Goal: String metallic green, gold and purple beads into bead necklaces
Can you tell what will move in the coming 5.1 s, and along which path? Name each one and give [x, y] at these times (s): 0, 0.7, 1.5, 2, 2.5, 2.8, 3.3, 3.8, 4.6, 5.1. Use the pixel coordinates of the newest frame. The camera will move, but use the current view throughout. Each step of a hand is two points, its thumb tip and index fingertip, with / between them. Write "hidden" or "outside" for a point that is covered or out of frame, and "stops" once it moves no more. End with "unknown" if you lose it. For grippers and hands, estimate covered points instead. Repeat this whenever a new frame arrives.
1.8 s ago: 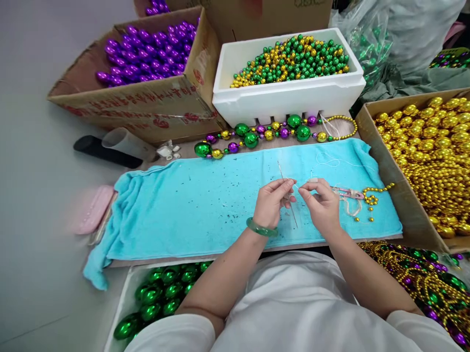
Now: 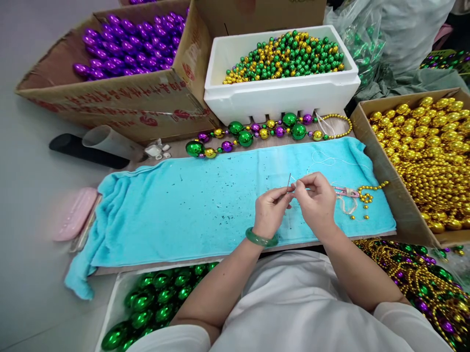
long beading needle: [288, 187] [289, 185] [277, 181] [284, 164] [301, 161] [297, 168] [285, 170] [273, 172] hidden hidden
thin white thread: [323, 162] [322, 162] [311, 174] [337, 150] [317, 162] [336, 163] [319, 164] [314, 158] hidden hidden
left hand: [294, 193]/[296, 189] [295, 193]/[297, 190] [273, 189]/[274, 184] [278, 170]/[278, 166] [299, 166]/[299, 161] [290, 172]/[290, 171] [286, 174]/[285, 167] [293, 198]/[294, 192] [391, 137]/[386, 137] [376, 160]/[376, 155]
right hand: [299, 185]/[299, 188] [298, 185]/[299, 189] [316, 164]/[316, 168] [402, 120]/[408, 120] [317, 165]/[315, 158] [305, 167]/[303, 169] [312, 173]/[311, 172] [388, 149]/[392, 141] [394, 139]/[397, 138] [446, 110]/[434, 115]

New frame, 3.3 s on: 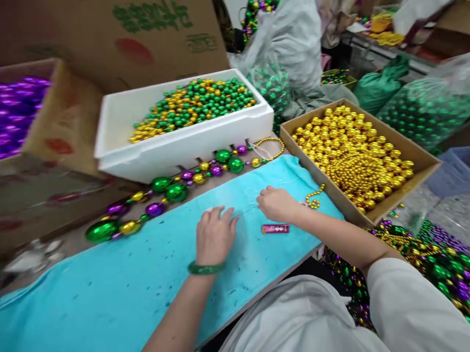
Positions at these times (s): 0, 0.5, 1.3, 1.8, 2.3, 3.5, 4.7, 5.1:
long beading needle: [233, 214] [221, 222] hidden hidden hidden hidden hidden hidden
handful of large gold beads: hidden hidden hidden [345, 138] [313, 142] [170, 256] stops
large gold beads: hidden hidden hidden hidden [233, 175] [175, 221] stops
left hand: [237, 218]/[234, 209] [251, 239]/[253, 230] [312, 154]/[310, 153] [315, 170]/[313, 165] [250, 176]/[242, 178] outside outside outside
right hand: [261, 207]/[262, 204] [319, 158]/[320, 150] [320, 149]/[323, 147] [340, 121]/[335, 126] [308, 138]/[305, 127] unknown

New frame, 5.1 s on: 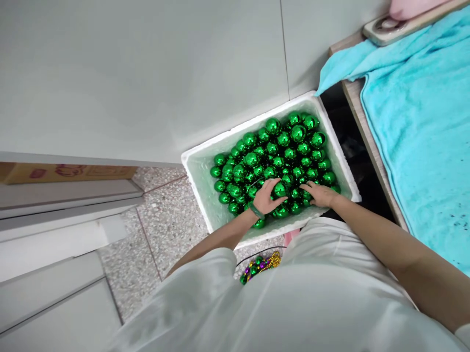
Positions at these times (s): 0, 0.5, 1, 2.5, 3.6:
handful of large green beads: [280, 190] [272, 177] [271, 183] outside outside
pair of large green beads: hidden [305, 195] [299, 200] outside outside
left hand: [286, 196]/[280, 179] [276, 170]/[279, 166] [272, 171]/[280, 171] unknown
right hand: [311, 203]/[300, 187] [311, 201]/[300, 187] [304, 210]/[294, 190] outside outside

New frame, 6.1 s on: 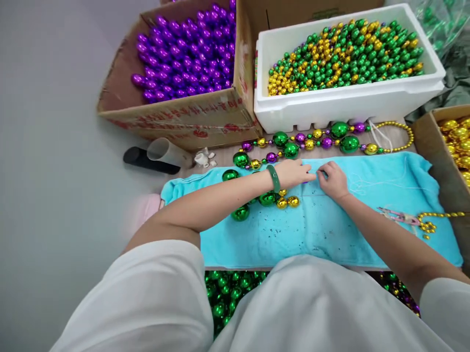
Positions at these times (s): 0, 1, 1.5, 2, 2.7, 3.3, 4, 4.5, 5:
handful of purple beads: [305, 180] [288, 177] stops
left hand: [303, 179]/[307, 180] [232, 100]/[233, 97] [227, 106]/[230, 100] unknown
right hand: [318, 172]/[317, 173] [314, 176]/[314, 177] [313, 175]/[313, 176] [318, 172]/[317, 174] [321, 170]/[318, 171] [270, 231]/[263, 225] [353, 73]/[354, 65] [345, 64]/[353, 64] [364, 91]/[355, 92]

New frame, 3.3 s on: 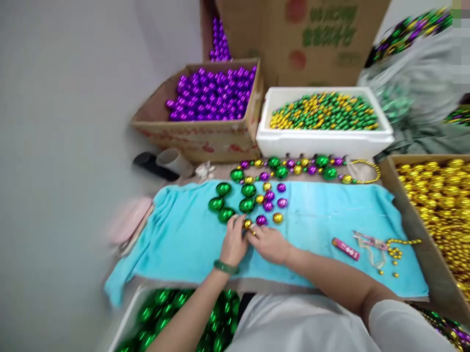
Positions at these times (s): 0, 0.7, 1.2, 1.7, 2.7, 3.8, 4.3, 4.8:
handful of small green beads: hidden hidden hidden [334, 146] [301, 205] [296, 205] [299, 203] [305, 201]
right hand: [254, 240]/[250, 234] [333, 120]/[335, 116] [329, 114]/[334, 115] [340, 133]/[332, 133] [311, 189]/[294, 187] [308, 186]/[288, 184] [310, 185]/[290, 183] [299, 186]/[295, 187]

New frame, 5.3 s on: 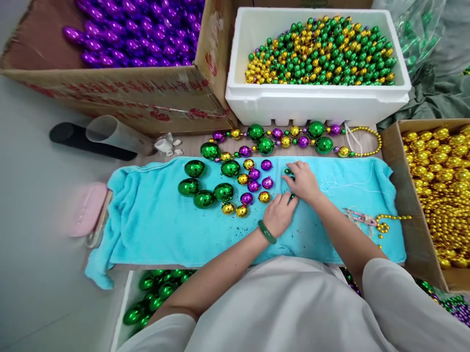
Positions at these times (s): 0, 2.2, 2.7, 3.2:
right hand: [284, 174]/[285, 166] [294, 12]/[296, 36] [293, 70]/[289, 75] [296, 59]/[292, 58]

